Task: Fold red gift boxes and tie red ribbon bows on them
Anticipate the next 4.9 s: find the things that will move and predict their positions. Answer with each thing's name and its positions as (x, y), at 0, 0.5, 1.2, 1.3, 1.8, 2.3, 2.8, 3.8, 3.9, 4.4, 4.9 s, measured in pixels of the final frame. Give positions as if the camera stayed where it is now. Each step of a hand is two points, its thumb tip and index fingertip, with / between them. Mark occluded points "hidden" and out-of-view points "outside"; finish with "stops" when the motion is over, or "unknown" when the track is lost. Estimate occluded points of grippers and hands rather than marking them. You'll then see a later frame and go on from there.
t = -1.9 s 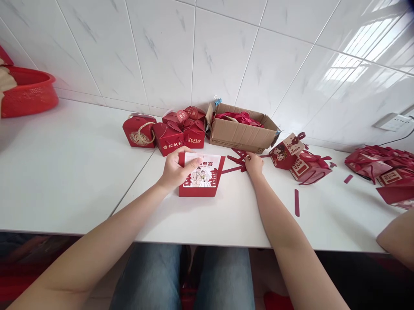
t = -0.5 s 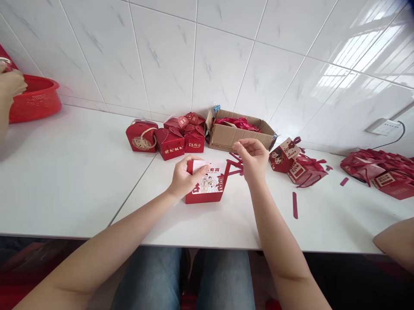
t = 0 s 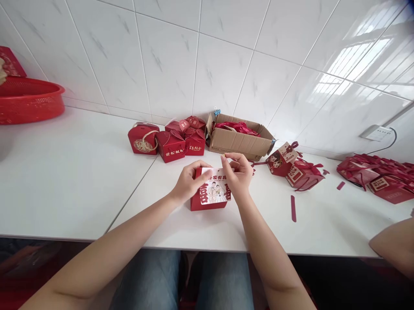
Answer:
red tapered gift box: (207, 190) (203, 193) (203, 193) (203, 193) (203, 193) (203, 193) (210, 185) (210, 178) stops
white printed wedding card: (214, 187) (214, 191) (214, 191) (214, 191) (214, 191) (214, 191) (215, 182) (213, 173) stops
small gold fastener: (224, 155) (222, 157) (219, 161) (218, 160) (214, 161) (214, 162) (227, 153) hidden hidden hidden hidden
left hand: (213, 169)/(211, 172) (221, 160)/(224, 157) (215, 162)/(215, 163) (215, 163)/(215, 164) (211, 164)/(213, 164) (212, 162)/(212, 163) (220, 168)/(217, 162) (213, 162)/(206, 160) stops
right hand: (223, 159)/(225, 159) (222, 162)/(223, 159) (218, 164)/(218, 162) (218, 165)/(217, 164) (217, 165)/(214, 165) (216, 165)/(215, 166) (227, 156)/(226, 158) (217, 163)/(218, 163) (217, 163)/(219, 163) (219, 164)/(221, 161) (221, 164)/(218, 164)

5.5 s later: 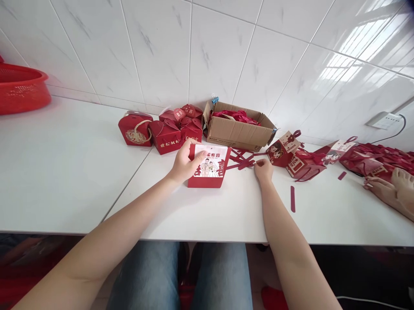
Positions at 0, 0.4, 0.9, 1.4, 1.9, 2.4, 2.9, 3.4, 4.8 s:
red tapered gift box: (208, 168) (198, 162) (198, 163) (203, 166) (207, 174) stops
white printed wedding card: (210, 162) (198, 155) (199, 156) (205, 160) (211, 168) stops
dark red ribbon strip: (235, 166) (235, 166) (221, 172) (233, 158) (215, 156) (211, 156) (214, 156) (216, 157) (207, 159)
left hand: (208, 153)/(199, 150) (196, 145)/(188, 143) (197, 146)/(189, 143) (202, 150)/(196, 144) (213, 158)/(206, 153) stops
right hand: (257, 165)/(256, 163) (247, 162)/(243, 159) (218, 170)/(216, 172) (237, 149)/(236, 148) (222, 154)/(226, 155) (222, 154)/(221, 152) (221, 154)/(221, 152) (222, 153)/(221, 151) (216, 161)/(217, 161)

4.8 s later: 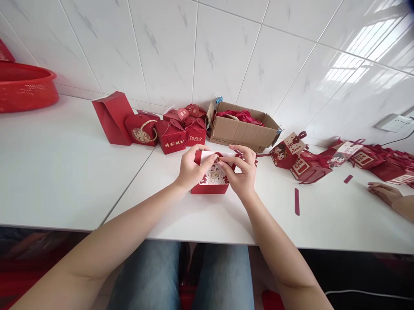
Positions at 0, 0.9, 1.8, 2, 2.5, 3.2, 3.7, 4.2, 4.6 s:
red tapered gift box: (210, 176) (214, 179) (219, 161) (220, 160) (228, 166) (210, 180) (208, 183) stops
white printed wedding card: (214, 171) (218, 178) (224, 157) (225, 156) (232, 164) (212, 183) stops
dark red ribbon strip: (218, 157) (223, 165) (231, 169) (230, 170) (228, 163) (197, 152) (206, 164) (210, 165) (210, 166)
left hand: (217, 157)/(210, 155) (217, 168)/(215, 163) (234, 178)/(226, 179) (233, 177)/(230, 178) (219, 174)/(216, 173) (191, 141)/(175, 132) (214, 162)/(219, 155) (219, 170)/(218, 170) (218, 170)/(219, 170)
right hand: (220, 161)/(221, 161) (222, 165)/(226, 167) (232, 157)/(235, 163) (231, 157)/(234, 163) (241, 154)/(243, 161) (218, 174)/(221, 177) (216, 183)/(219, 182) (216, 181)/(220, 180) (216, 179)/(226, 177)

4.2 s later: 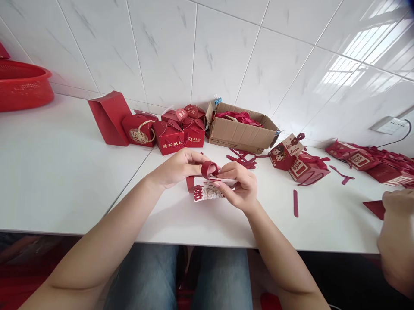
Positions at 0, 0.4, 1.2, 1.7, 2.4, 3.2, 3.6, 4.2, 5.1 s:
red tapered gift box: (206, 186) (206, 186) (209, 183) (214, 170) (215, 168) (216, 168) (215, 169) (213, 171) (215, 175)
white printed wedding card: (210, 189) (210, 188) (211, 187) (218, 169) (219, 166) (219, 167) (218, 171) (217, 175) (216, 178)
left hand: (218, 172)/(217, 172) (217, 172)/(218, 172) (212, 178)/(219, 169) (215, 173)/(214, 173) (214, 169)/(217, 168) (212, 170)/(216, 170) (214, 171)/(216, 170) (214, 173)/(216, 164) (215, 169)/(217, 164)
right hand: (215, 183)/(219, 182) (215, 181)/(225, 179) (218, 178)/(227, 178) (217, 173)/(223, 172) (220, 170)/(221, 172) (220, 170)/(221, 172) (215, 174)/(220, 171) (217, 174)/(218, 173) (219, 173)/(223, 173)

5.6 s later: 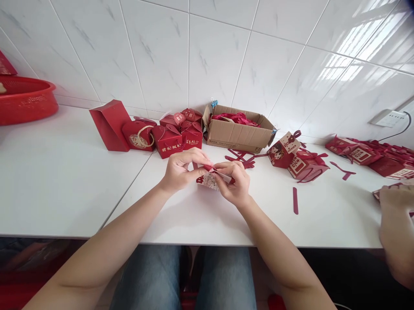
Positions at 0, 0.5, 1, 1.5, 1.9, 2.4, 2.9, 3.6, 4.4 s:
red tapered gift box: (212, 178) (208, 178) (204, 180) (209, 182) (219, 175) (273, 164) (271, 158) (255, 149) (255, 149)
white printed wedding card: (212, 180) (209, 182) (206, 185) (210, 187) (221, 174) (278, 153) (276, 150) stops
dark red ribbon strip: (209, 168) (210, 170) (209, 171) (216, 179) (229, 156) (292, 141) (287, 137) stops
left hand: (212, 171)/(213, 168) (214, 176)/(211, 172) (215, 177)/(210, 173) (218, 179)/(218, 180) (215, 169)/(209, 149) (210, 172)/(209, 160) (201, 168)/(203, 163) (207, 171)/(204, 162) (207, 170)/(204, 162)
right hand: (214, 174)/(218, 176) (210, 178)/(218, 181) (211, 178)/(219, 179) (211, 179)/(221, 183) (226, 165)/(234, 169) (282, 152)/(292, 152) (272, 157)/(293, 156) (230, 122)/(223, 119) (234, 149)/(229, 149)

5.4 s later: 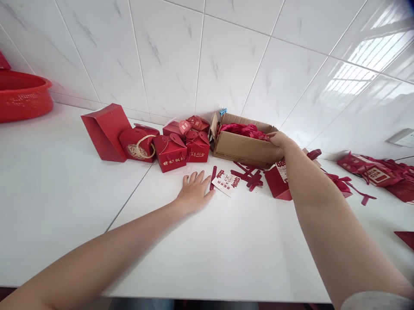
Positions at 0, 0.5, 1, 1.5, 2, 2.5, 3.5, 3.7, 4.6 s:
red tapered gift box: (107, 133) (107, 133) (107, 133) (109, 133) (65, 115) (200, 188) (206, 202) (206, 204) (209, 209)
white printed wedding card: (226, 182) (226, 182) (226, 182) (226, 182) (226, 182) (226, 182) (260, 168) (285, 167) (232, 183)
dark red ribbon strip: hidden (273, 126) (271, 187) (253, 201) (266, 207) (267, 211) (271, 224) stops
left hand: (214, 189)/(211, 178) (214, 189)/(211, 178) (205, 183)/(204, 172) (121, 123)/(72, 111) (52, 102)/(44, 96) (198, 173)/(195, 166) (204, 187)/(198, 179) (204, 186)/(197, 180) (210, 189)/(203, 184)
right hand: (266, 141)/(263, 139) (277, 130)/(277, 123) (269, 161)/(273, 157) (251, 175)/(250, 174) (259, 184)/(259, 182) (242, 179)/(244, 177) (272, 174)/(279, 171) (303, 179)/(312, 177) (250, 165)/(250, 156)

